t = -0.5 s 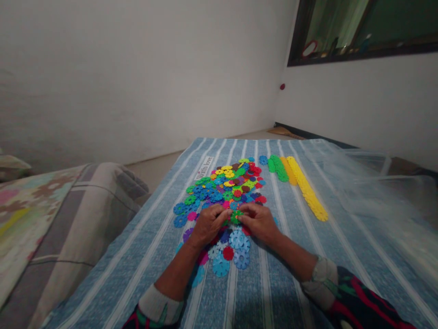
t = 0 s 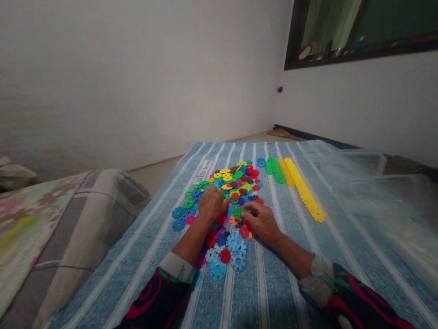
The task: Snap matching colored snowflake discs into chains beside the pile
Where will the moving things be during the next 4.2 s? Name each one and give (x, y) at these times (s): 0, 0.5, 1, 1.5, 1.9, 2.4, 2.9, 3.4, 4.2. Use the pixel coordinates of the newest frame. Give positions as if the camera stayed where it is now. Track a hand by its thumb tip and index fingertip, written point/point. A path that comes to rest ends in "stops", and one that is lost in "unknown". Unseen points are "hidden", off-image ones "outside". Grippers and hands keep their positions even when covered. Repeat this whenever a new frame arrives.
green snowflake disc: (238, 213) (240, 210) (236, 215) (233, 215) (233, 215) (236, 208) (276, 180) (281, 179) (280, 177)
left hand: (226, 199)/(222, 199) (224, 198)/(221, 199) (235, 213)/(236, 215) (231, 210)/(233, 214) (234, 213)/(234, 215) (236, 209)/(234, 206) (232, 206)/(232, 209) (234, 209)/(233, 215) (236, 213)/(234, 219)
right hand: (241, 214)/(241, 212) (242, 212)/(244, 214) (241, 217)/(240, 222) (238, 224)/(234, 224) (236, 224)/(233, 224) (238, 213)/(237, 213) (280, 180)/(280, 183) (286, 177)/(283, 177) (284, 178)/(282, 174)

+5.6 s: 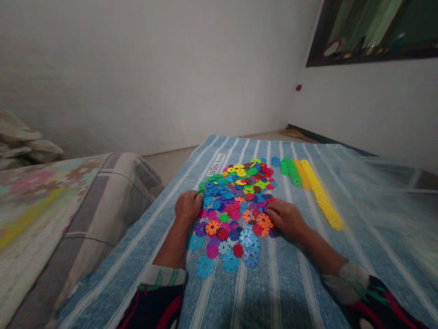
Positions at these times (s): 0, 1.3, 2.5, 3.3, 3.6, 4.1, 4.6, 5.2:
green snowflake disc: (201, 193) (259, 209) (258, 206) (255, 213) (280, 187) (295, 179) (296, 181) hidden
green snowflake disc: hidden hidden (212, 194) (254, 213) (280, 187) (295, 179) (296, 181) hidden
left hand: (201, 194)/(201, 200) (197, 200)/(191, 200) (218, 194)/(214, 191) (254, 213)/(253, 209) (251, 208)/(248, 208) (249, 210)/(247, 213) (248, 210)/(247, 215) (227, 198)/(227, 200)
right hand: (267, 210)/(266, 215) (264, 209)/(263, 211) (262, 208)/(262, 210) (258, 213)/(257, 212) (284, 190)/(281, 191) (300, 179)/(297, 179) (301, 177)/(298, 176) (274, 204)/(271, 204)

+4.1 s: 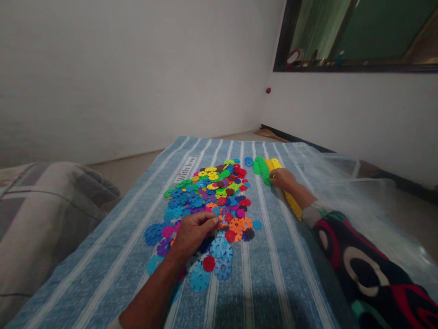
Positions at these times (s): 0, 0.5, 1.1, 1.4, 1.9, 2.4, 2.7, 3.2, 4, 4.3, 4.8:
small green snowflake disc: (194, 231) (194, 231) (194, 231) (194, 232) (196, 230) (191, 225) (191, 224) (192, 226) (193, 226) (193, 226) (193, 218)
left hand: (220, 220)/(219, 223) (219, 220)/(219, 225) (196, 209)/(197, 211) (196, 223)/(193, 228) (197, 228)/(192, 231) (194, 222)/(192, 225) (192, 220)/(193, 223) (193, 221)/(196, 222) (192, 220)/(195, 220) (192, 221)/(195, 220) (194, 217)/(197, 215)
right hand: (272, 180)/(269, 180) (272, 178)/(270, 177) (248, 208)/(246, 208) (241, 222)/(241, 225) (239, 228)/(238, 233) stops

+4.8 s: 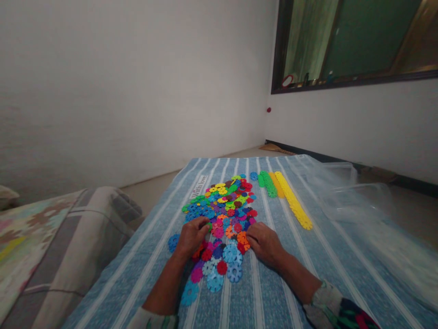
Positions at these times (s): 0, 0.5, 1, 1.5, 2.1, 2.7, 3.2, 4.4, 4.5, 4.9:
small green snowflake disc: (209, 227) (230, 222) (246, 230) (255, 194) (260, 190) (259, 192) hidden hidden hidden hidden
left hand: (209, 226)/(211, 225) (227, 224)/(233, 224) (241, 234)/(247, 235) (250, 193)/(255, 193) (257, 182)/(260, 180) (255, 184)/(258, 183) (271, 185)/(268, 184) (269, 193)/(266, 189) stops
right hand: (247, 237)/(246, 241) (248, 238)/(246, 240) (249, 232)/(245, 234) (265, 217)/(261, 217) (262, 219)/(258, 219) stops

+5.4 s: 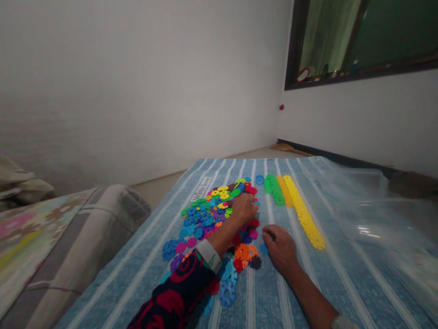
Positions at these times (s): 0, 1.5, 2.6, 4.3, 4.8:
left hand: (254, 205)/(253, 205) (208, 224)/(215, 214) (203, 228)/(206, 228) (195, 240)/(196, 237) unknown

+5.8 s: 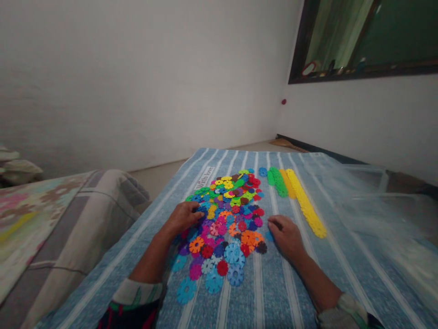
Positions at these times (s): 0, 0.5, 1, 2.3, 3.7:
blue snowflake disc: (202, 212) (206, 204) (253, 173) (261, 171) (263, 177)
left hand: (203, 215)/(197, 218) (206, 206)/(207, 203) (250, 176)/(252, 174) (256, 174)/(257, 171) (203, 199)/(204, 202)

